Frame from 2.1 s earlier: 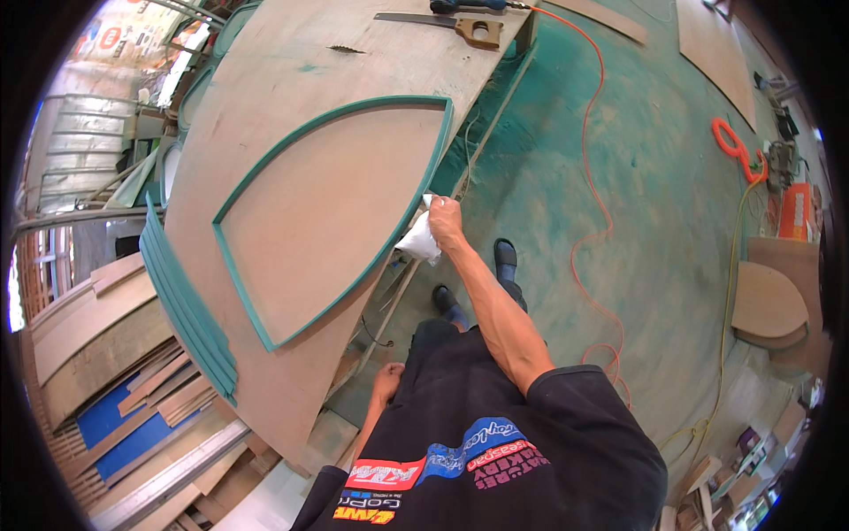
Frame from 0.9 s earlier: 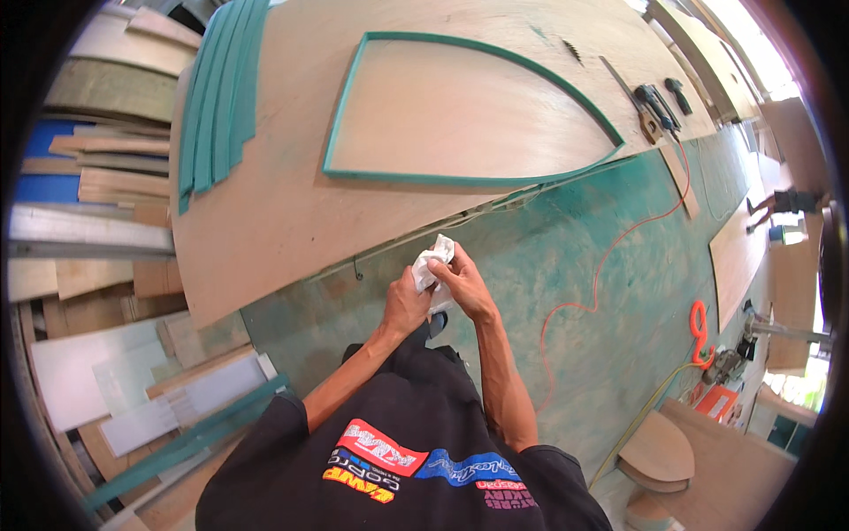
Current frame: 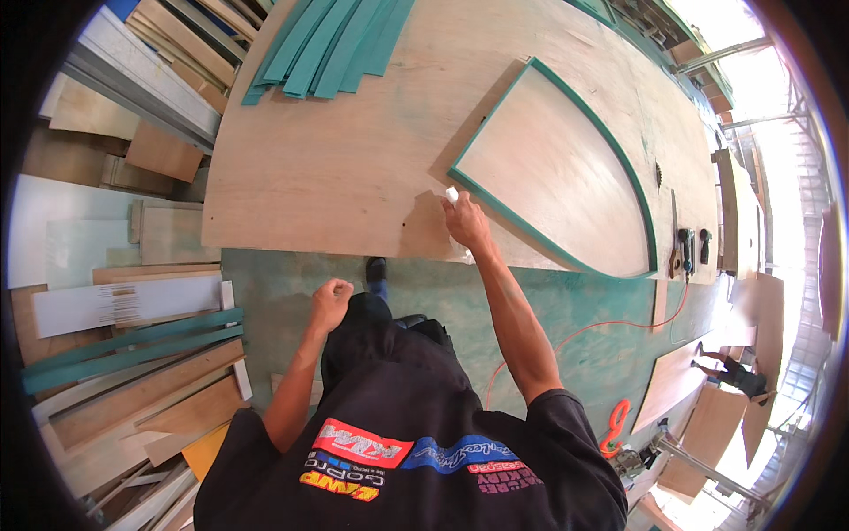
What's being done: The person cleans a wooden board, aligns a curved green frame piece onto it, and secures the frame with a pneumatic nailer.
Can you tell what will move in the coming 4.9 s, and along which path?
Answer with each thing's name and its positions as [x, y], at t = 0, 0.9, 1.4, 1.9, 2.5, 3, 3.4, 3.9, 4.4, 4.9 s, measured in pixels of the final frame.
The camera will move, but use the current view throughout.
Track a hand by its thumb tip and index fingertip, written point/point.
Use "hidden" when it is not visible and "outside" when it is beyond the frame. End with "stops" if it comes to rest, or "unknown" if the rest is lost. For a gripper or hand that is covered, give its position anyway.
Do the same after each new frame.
white cloth rag: [454, 199] [454, 185] [468, 193] [506, 222] [559, 264] [592, 279] [606, 284] [608, 307] [531, 245] [382, 154]
left hand: [350, 285]/[345, 286] [356, 272]/[349, 273] [364, 282]/[356, 279] [370, 283]/[361, 280] [405, 296]/[393, 291] [433, 307]/[421, 303] [442, 308]/[430, 303] [451, 313]/[439, 307] [455, 295]/[442, 287] [321, 170]/[316, 175]
right hand: [447, 196]/[460, 203] [448, 187]/[462, 197] [461, 195]/[472, 206] [500, 229]/[507, 234] [546, 265]/[550, 269] [576, 277]/[578, 281] [590, 279]/[592, 281] [600, 291]/[593, 296] [507, 245]/[509, 224] [380, 158]/[389, 148]

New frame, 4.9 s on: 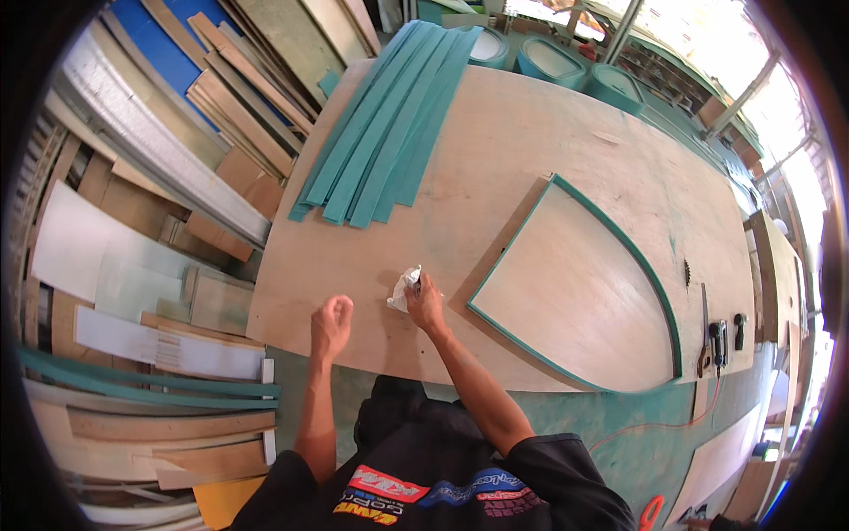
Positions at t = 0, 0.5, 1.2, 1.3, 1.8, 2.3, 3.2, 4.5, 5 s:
white cloth rag: [405, 289] [326, 284] stops
long green strip: hidden hidden [395, 132] [402, 123] [478, 196] [606, 429] [636, 418] [591, 427] [588, 431]
left hand: [349, 302]/[346, 303] [329, 191]/[332, 190] [375, 205]/[363, 183] [369, 197]/[362, 198] [398, 326]/[397, 325] [391, 413]/[403, 406] [636, 431]/[647, 410] [606, 424]/[611, 418] [633, 440]/[641, 433]
right hand: [407, 287]/[416, 278] [335, 281]/[342, 275] [440, 282]/[435, 296] [456, 306]/[451, 319] [566, 346]/[554, 338] [638, 420]/[631, 413] [562, 428]/[559, 419] [664, 409]/[663, 403] [683, 436]/[680, 432]

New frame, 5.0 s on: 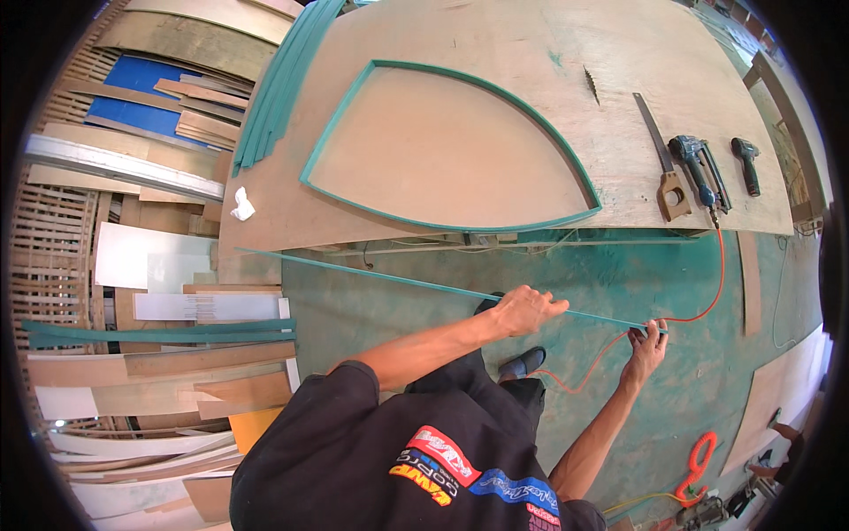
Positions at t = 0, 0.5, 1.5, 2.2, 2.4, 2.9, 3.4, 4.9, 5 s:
long green strip: [454, 291] [473, 282] [499, 251] [496, 250] [497, 250] [582, 218] stops
blue pneumatic nailer: [696, 169] [696, 169] [696, 169] [696, 169] [696, 169] [696, 169] [696, 169] [717, 214] [720, 253]
left hand: [538, 312]/[556, 304] [524, 291]/[527, 278] [485, 260]/[479, 253] [479, 258]/[470, 257] [482, 257]/[474, 255] [571, 221]/[591, 206] stops
right hand: [654, 321]/[660, 318] [630, 279]/[639, 284] [578, 215]/[593, 212] [573, 213]/[588, 212] [575, 213]/[590, 213] [574, 215]/[588, 213] [590, 225]/[593, 213] [715, 202]/[734, 201] [724, 239]/[721, 241]

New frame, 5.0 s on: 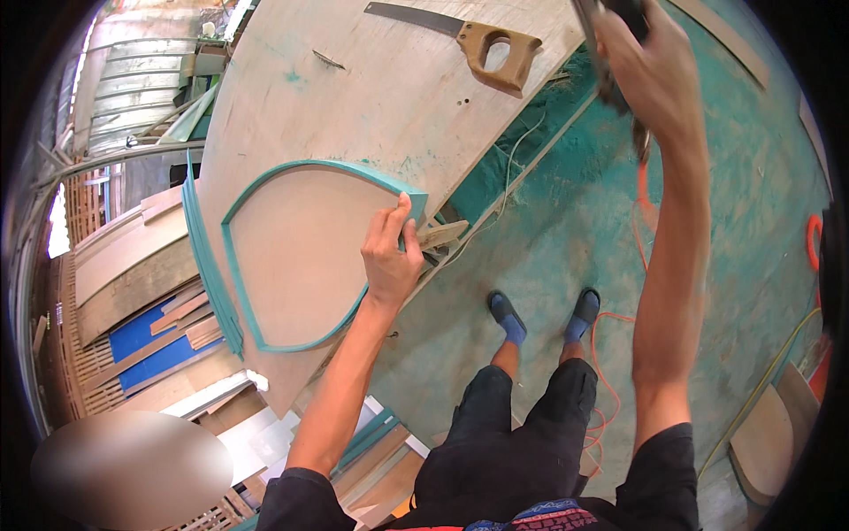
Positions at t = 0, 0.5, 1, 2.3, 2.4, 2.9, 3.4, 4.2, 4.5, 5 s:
long green strip: [414, 212] [370, 358] [369, 357] [369, 356] [370, 358] [369, 377] [368, 375] [371, 370] [370, 372] [372, 353]
blue pneumatic nailer: [621, 46] [478, 261] [471, 263] [466, 263] [469, 264] [469, 267] [468, 267] [471, 268] [471, 270] [480, 281]
right hand: [601, 16]/[607, 23] [475, 255]/[466, 254] [463, 254]/[461, 266] [458, 257]/[459, 265] [460, 256]/[461, 266] [457, 262]/[456, 274] [454, 263]/[453, 277] [455, 267]/[459, 277] [459, 265]/[459, 280] [478, 277]/[473, 283]

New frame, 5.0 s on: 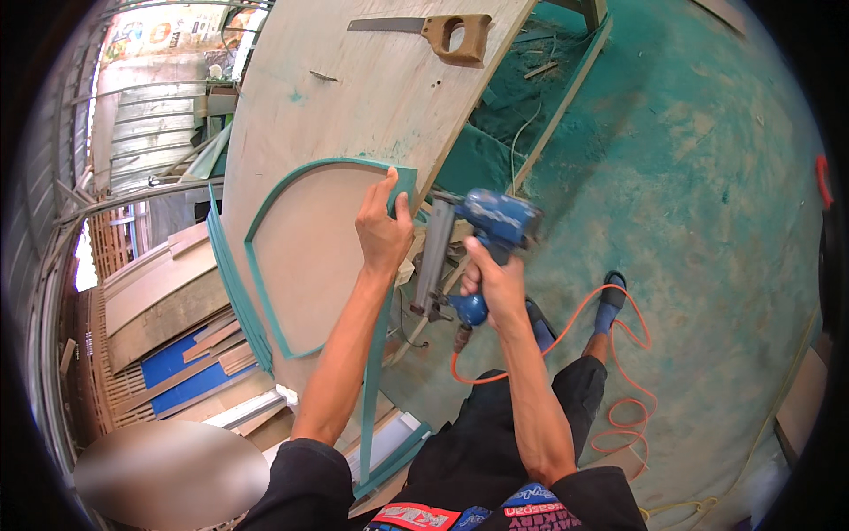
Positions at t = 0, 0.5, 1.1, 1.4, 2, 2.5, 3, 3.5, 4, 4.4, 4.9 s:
long green strip: [379, 332] [394, 234] [396, 252] [401, 262] [396, 258] [394, 255] [388, 267] [386, 258] [403, 209] [401, 207] [370, 354]
blue pneumatic nailer: [478, 246] [515, 294] [478, 277] [472, 273] [470, 264] [465, 259] [481, 227] [467, 217] [469, 224] stops
left hand: [403, 197]/[395, 170] [399, 246]/[380, 217] [401, 264]/[380, 236] [404, 265]/[388, 239] [399, 264]/[385, 240] [395, 262]/[383, 237] [391, 273]/[375, 246] [390, 264]/[377, 238] [395, 222]/[394, 195] stops
right hand: [474, 241]/[473, 251] [515, 287]/[504, 290] [479, 269]/[469, 273] [471, 263]/[460, 268] [466, 257]/[457, 261] [463, 251]/[454, 256] [477, 217]/[466, 226] [464, 208]/[454, 218] [464, 220]/[452, 224] [462, 221]/[453, 224] [454, 221]/[448, 226]

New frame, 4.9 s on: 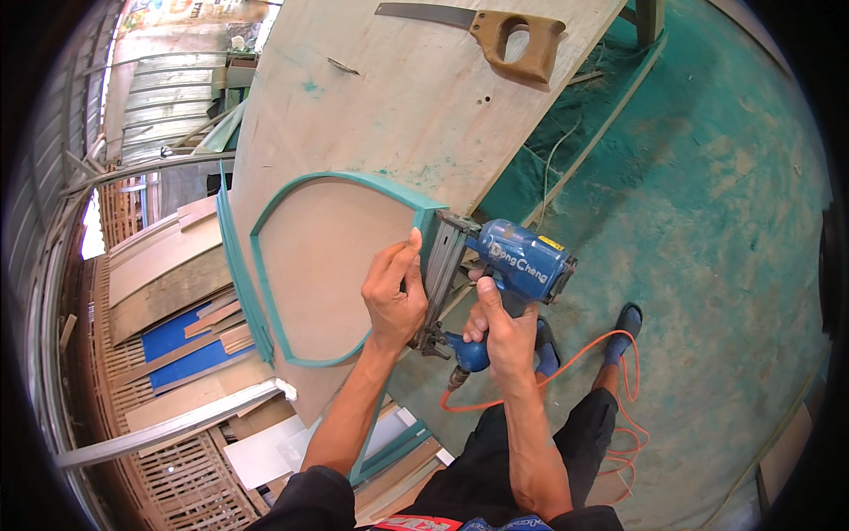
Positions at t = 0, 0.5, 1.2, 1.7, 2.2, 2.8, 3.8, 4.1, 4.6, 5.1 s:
long green strip: [375, 412] [374, 418] [422, 230] [426, 235] [400, 314] [401, 317] [369, 374] [381, 380] [376, 375] [358, 358]
blue pneumatic nailer: [496, 281] [494, 285] [493, 284] [494, 285] [549, 321] [513, 350] [537, 271] [539, 271] [547, 270] [516, 289]
left hand: [414, 259]/[420, 231] [412, 257]/[418, 228] [413, 258]/[418, 234] [415, 255]/[420, 233] [409, 313]/[379, 291] [409, 323]/[384, 302] [403, 305]/[384, 307] [400, 302]/[375, 309] [403, 297]/[372, 311] [392, 289]/[369, 300]
right hand: [483, 278]/[475, 278] [482, 280]/[471, 278] [479, 280]/[470, 277] [488, 279]/[478, 282] [553, 315]/[534, 314] [506, 351]/[499, 345] [530, 288]/[528, 274] [536, 289]/[530, 272] [538, 286]/[534, 263] [508, 297]/[506, 283]

